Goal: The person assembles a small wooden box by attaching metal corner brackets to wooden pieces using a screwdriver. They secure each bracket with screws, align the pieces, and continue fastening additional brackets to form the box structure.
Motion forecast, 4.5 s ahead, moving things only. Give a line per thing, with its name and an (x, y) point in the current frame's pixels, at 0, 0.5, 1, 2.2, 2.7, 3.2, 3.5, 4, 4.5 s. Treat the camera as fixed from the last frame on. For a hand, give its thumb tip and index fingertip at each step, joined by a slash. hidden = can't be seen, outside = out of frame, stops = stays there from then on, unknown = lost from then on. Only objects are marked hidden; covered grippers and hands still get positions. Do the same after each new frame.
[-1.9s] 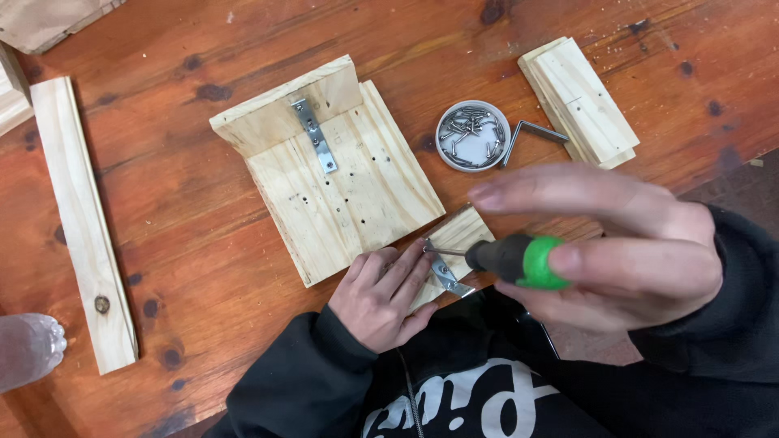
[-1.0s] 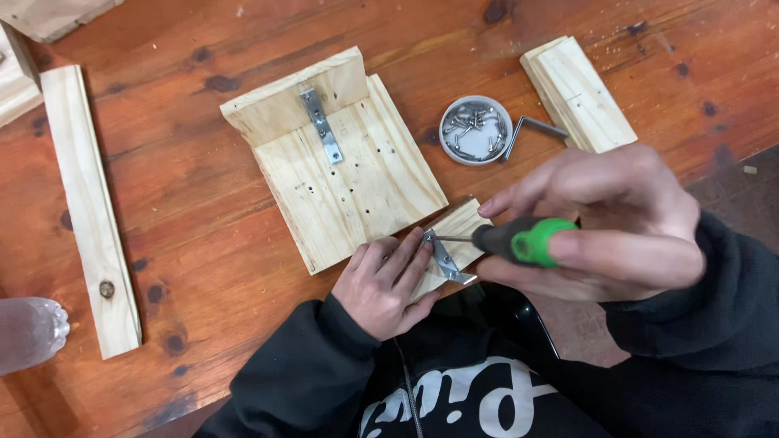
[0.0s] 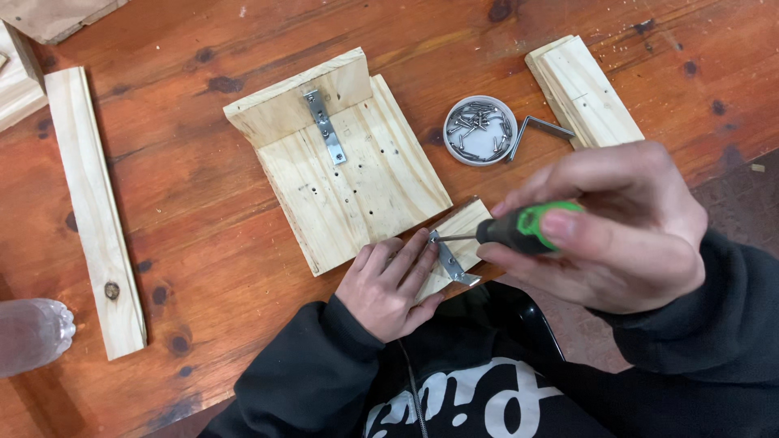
green and black screwdriver: (506, 231) (510, 222) (510, 229) (521, 231) (515, 252) (525, 240) (517, 248) (510, 232) (515, 234)
right hand: (484, 249)/(541, 216) (492, 240)/(563, 190) (496, 264)/(545, 203) (514, 229)/(596, 193) (504, 290)/(556, 246) (500, 242)/(537, 230) (512, 282)/(521, 229) (484, 257)/(516, 168) (479, 244)/(528, 218)

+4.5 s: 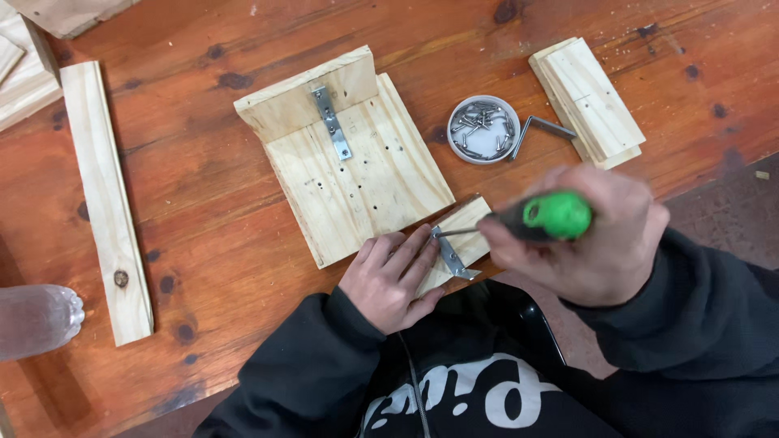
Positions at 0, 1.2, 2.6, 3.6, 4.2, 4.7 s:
green and black screwdriver: (517, 221) (483, 182) hidden (484, 177) stops
small wooden panel with corner bracket: (452, 247) (407, 250) (422, 161) (483, 105) (480, 84) (467, 48)
wooden base with attached side wall: (351, 162) (351, 162) (332, 163) (329, 167) (322, 176) (325, 175)
left hand: (445, 285)/(437, 240) (392, 285)/(380, 253) (321, 241)/(309, 174) (382, 260)/(363, 221) (346, 251)/(301, 190) (331, 260)/(303, 191)
right hand: (482, 231)/(531, 207) (497, 193)/(512, 176) (435, 182)/(438, 147) (505, 129)/(508, 86) (499, 107)/(506, 65) (496, 76)/(491, 19)

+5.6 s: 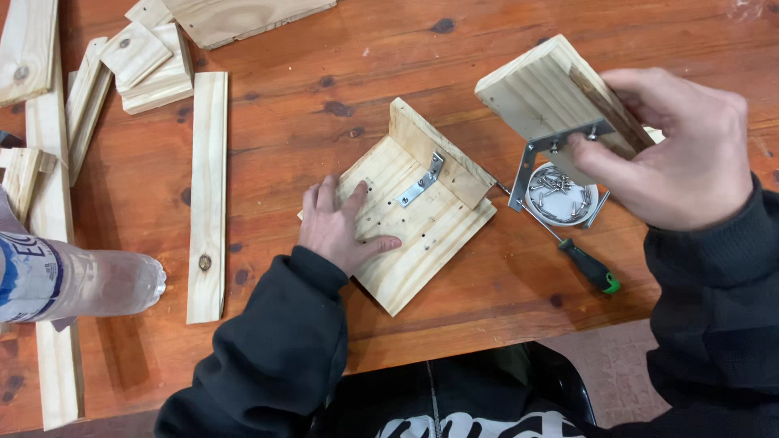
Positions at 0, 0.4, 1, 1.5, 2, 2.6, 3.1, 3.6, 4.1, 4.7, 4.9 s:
green and black screwdriver: (565, 245) (565, 245) (565, 245) (565, 245) (565, 245) (734, 152) (524, 177) (501, 183) (495, 178) (560, 168) (558, 167)
small wooden panel with corner bracket: (562, 109) (496, 121) (410, 152) (413, 176) (430, 172) stops
wooden base with attached side wall: (404, 209) (438, 243) (437, 244) (438, 242) stops
left hand: (399, 245)/(363, 185) (420, 271)/(408, 199) (410, 248)/(398, 210) (430, 269)/(424, 227) (436, 268)/(430, 224) (444, 277)/(440, 229) stops
right hand: (584, 132)/(587, 86) (513, 143)/(516, 95) (436, 157)/(422, 137) (428, 184)/(425, 165) (573, 246)/(606, 243) outside/(770, 148) (519, 189)/(550, 125) (500, 196)/(503, 147) (494, 197)/(487, 144) (539, 168)/(581, 118) (532, 162)/(585, 117)

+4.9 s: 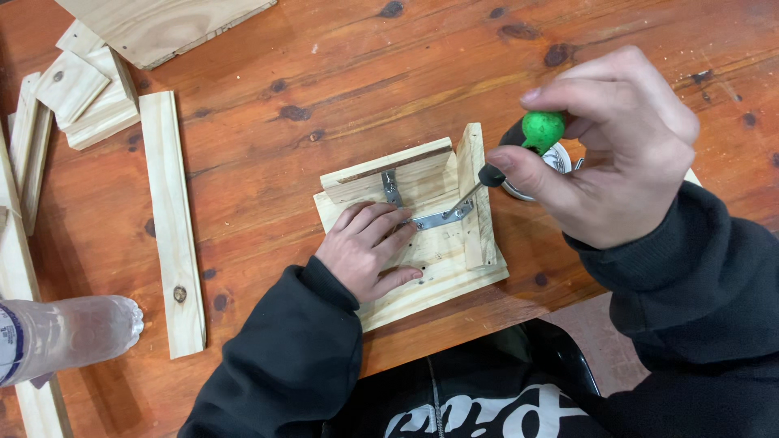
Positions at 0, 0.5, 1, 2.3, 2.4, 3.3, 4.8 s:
green and black screwdriver: (502, 164) (496, 163) (509, 168) (482, 167) (484, 167) (468, 176) (620, 163)
right hand: (487, 151)/(534, 97) (484, 146)/(532, 96) (484, 146)/(555, 109) (477, 161)/(483, 111) (491, 154)/(492, 106) (440, 191)/(483, 128) (694, 165)/(700, 126)

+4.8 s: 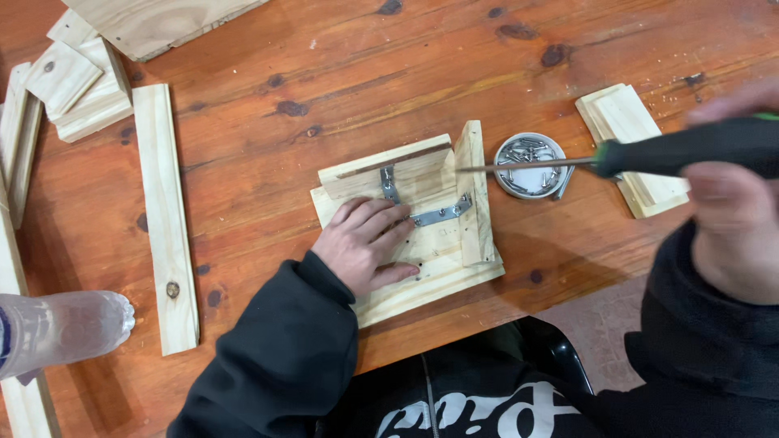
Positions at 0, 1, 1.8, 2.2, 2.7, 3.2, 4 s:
green and black screwdriver: (621, 158) (445, 116) stops
left hand: (421, 268)/(412, 223) (420, 258)/(406, 215) (409, 249)/(402, 218) stops
right hand: (693, 160)/(698, 122) (530, 208)/(554, 202) (458, 158)/(465, 128) (437, 146)/(436, 134) (541, 165)/(533, 156) (527, 169)/(521, 172) (414, 196)/(418, 200)

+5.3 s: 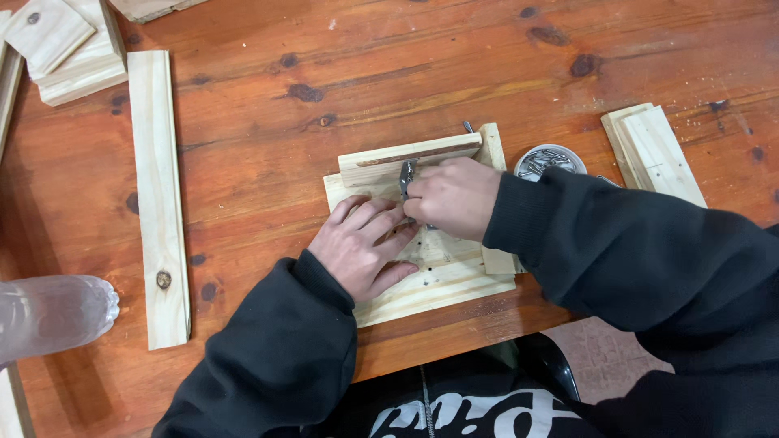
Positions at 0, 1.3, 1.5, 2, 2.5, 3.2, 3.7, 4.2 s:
green and black screwdriver: (469, 127) (670, 155) (526, 172) (473, 178) (472, 179) (454, 157) (454, 168) (456, 162)
right hand: (415, 215)/(425, 211) (733, 196)/(709, 156) (579, 180)/(641, 111) (507, 174)/(506, 124) (500, 177)/(495, 129) (436, 178)/(495, 125) (448, 188)/(484, 138) (461, 179)/(500, 130)

